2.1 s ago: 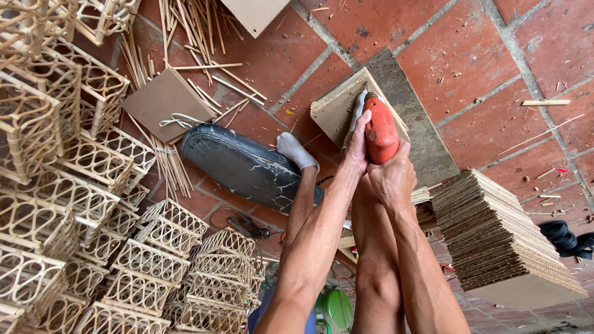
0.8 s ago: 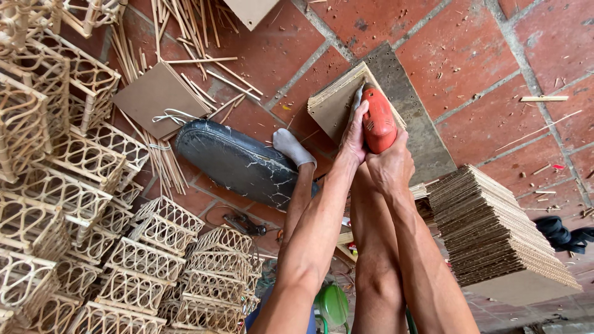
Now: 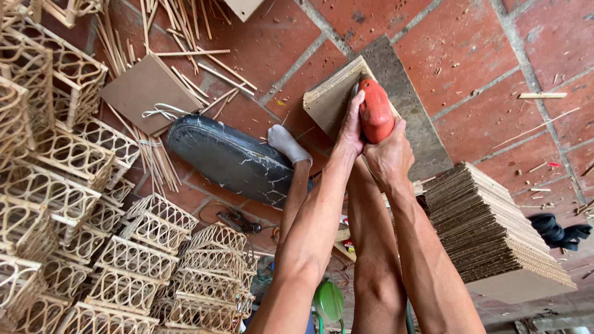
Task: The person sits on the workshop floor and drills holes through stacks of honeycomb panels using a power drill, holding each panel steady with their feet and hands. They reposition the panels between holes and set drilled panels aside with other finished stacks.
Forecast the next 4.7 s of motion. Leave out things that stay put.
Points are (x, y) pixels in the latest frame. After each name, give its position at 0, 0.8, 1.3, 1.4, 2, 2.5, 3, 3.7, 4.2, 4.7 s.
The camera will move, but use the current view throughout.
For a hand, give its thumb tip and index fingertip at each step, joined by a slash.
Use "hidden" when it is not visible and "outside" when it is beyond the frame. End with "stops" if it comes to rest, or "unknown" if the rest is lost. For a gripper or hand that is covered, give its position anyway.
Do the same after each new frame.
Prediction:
red power drill: (375, 110) (375, 110) (374, 109) (374, 108) (374, 106) (374, 105) (372, 105) (405, 187) (379, 264) (331, 238)
left hand: (361, 85)/(377, 84) (359, 82)/(379, 84) (357, 82)/(381, 84) (357, 81)/(381, 84) (355, 80)/(382, 80) (353, 79)/(384, 80) (352, 81)/(379, 79) (393, 168)/(407, 170) (387, 249)/(388, 247) (345, 222)/(336, 216)
right hand: (371, 141)/(394, 119) (372, 138)/(392, 117) (372, 136)/(392, 115) (372, 136)/(392, 114) (373, 136)/(392, 112) (376, 134)/(393, 110) (378, 137)/(393, 108) (391, 220)/(425, 198) (350, 283)/(383, 279) (318, 254)/(333, 251)

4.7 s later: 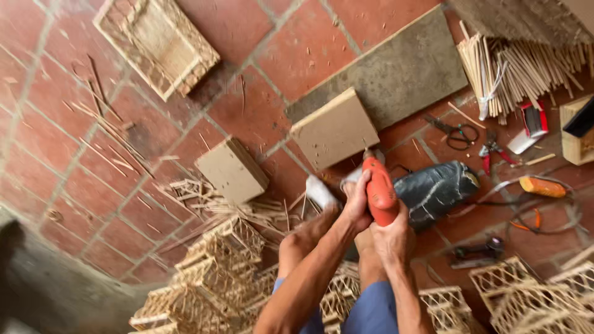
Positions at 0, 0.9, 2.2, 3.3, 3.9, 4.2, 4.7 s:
red power drill: (381, 190) (348, 150) (345, 146) stops
left hand: (367, 171)/(376, 172) (340, 132)/(350, 140) (339, 127)/(351, 138) (338, 127)/(350, 138) stops
right hand: (376, 213)/(395, 195) (341, 169)/(362, 157) (336, 167)/(357, 157) stops

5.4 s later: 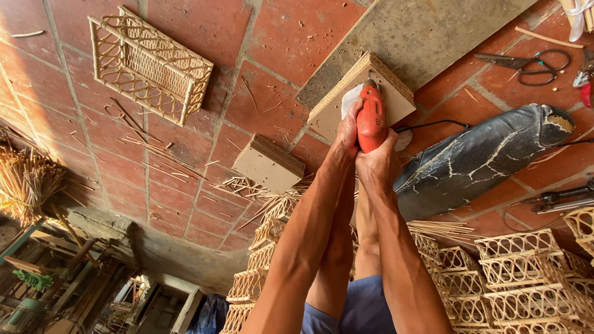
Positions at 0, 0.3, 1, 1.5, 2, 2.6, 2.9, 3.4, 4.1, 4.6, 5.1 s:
red power drill: (371, 118) (372, 117) (371, 114) (373, 112) (374, 111) (373, 110) (372, 108) (372, 106) (370, 106) (394, 183) (391, 184)
left hand: (359, 99)/(375, 105) (358, 97)/(373, 102) (359, 95)/(373, 100) (359, 94)/(375, 98) (360, 93)/(376, 95) (359, 91)/(375, 94) (359, 90)/(375, 91) (358, 89)/(374, 91) (353, 91)/(367, 88) (396, 162)/(390, 156) (405, 168)/(394, 170)
right hand: (364, 148)/(388, 129) (365, 147)/(389, 127) (365, 144)/(389, 126) (367, 142)/(391, 122) (367, 139)/(390, 120) (368, 138)/(390, 119) (371, 136)/(390, 117) (371, 135)/(389, 116) (374, 131)/(389, 109) (372, 205)/(398, 196) (368, 195)/(388, 198)

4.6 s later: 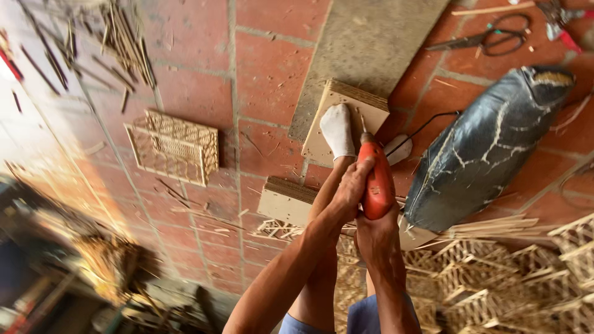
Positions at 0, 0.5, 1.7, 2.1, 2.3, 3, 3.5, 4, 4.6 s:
red power drill: (376, 179) (383, 183) (376, 174) (377, 173) (378, 171) (379, 170) stops
left hand: (368, 159)/(370, 156) (387, 162)/(385, 169) (377, 155)/(375, 160) (376, 155)/(374, 159) (377, 153)/(375, 158) (378, 152)/(375, 157) stops
right hand: (358, 206)/(382, 191) (360, 198)/(384, 197) (356, 191)/(380, 190) (356, 190)/(381, 187) (358, 191)/(386, 185) (359, 189)/(389, 182) (358, 188)/(385, 184) stops

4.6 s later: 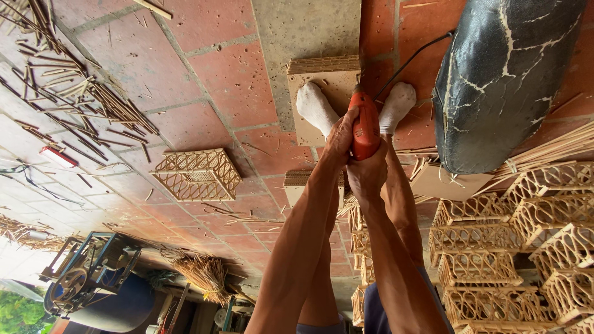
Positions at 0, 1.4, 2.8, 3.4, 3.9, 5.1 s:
red power drill: (364, 124) (365, 117) (365, 112) (366, 109) (369, 146) outside
left hand: (353, 106)/(361, 110) (354, 100)/(363, 103) (352, 96)/(364, 100) (350, 95)/(368, 97) (352, 131)/(379, 132) (318, 119)/(314, 122)
right hand: (347, 152)/(376, 137) (350, 148)/(375, 133) (354, 140)/(376, 122) (360, 139)/(384, 115) (377, 180)/(394, 152) outside

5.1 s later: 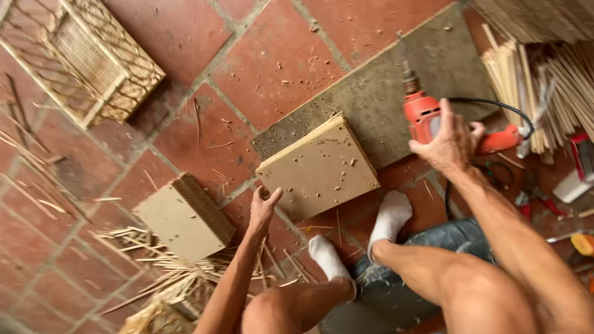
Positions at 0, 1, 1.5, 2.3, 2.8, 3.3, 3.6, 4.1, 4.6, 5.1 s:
red power drill: (432, 122) (427, 104) (427, 104) (427, 104) (427, 104) (427, 104) hidden hidden hidden hidden
stack of brown woven-faced panels: (317, 169) (316, 154) (304, 179) (324, 208) (319, 223) (229, 213) (168, 229) (158, 223) (160, 220) (156, 224)
left hand: (281, 190)/(268, 186) (276, 167)/(282, 161) (279, 210)/(273, 186) (277, 238)/(258, 251) (283, 240)/(251, 228) (246, 246)/(240, 231) (194, 259)/(203, 243) (179, 254)/(187, 242) (177, 250)/(196, 239) (174, 247)/(188, 229)
right hand: (415, 147)/(447, 102) (344, 127)/(352, 118) (352, 171)/(342, 126) (402, 171)/(405, 178) (382, 191)/(365, 167) (226, 170)/(211, 143) (125, 209)/(136, 193) (114, 206)/(126, 191) (118, 195)/(134, 179) (126, 182)/(135, 166)

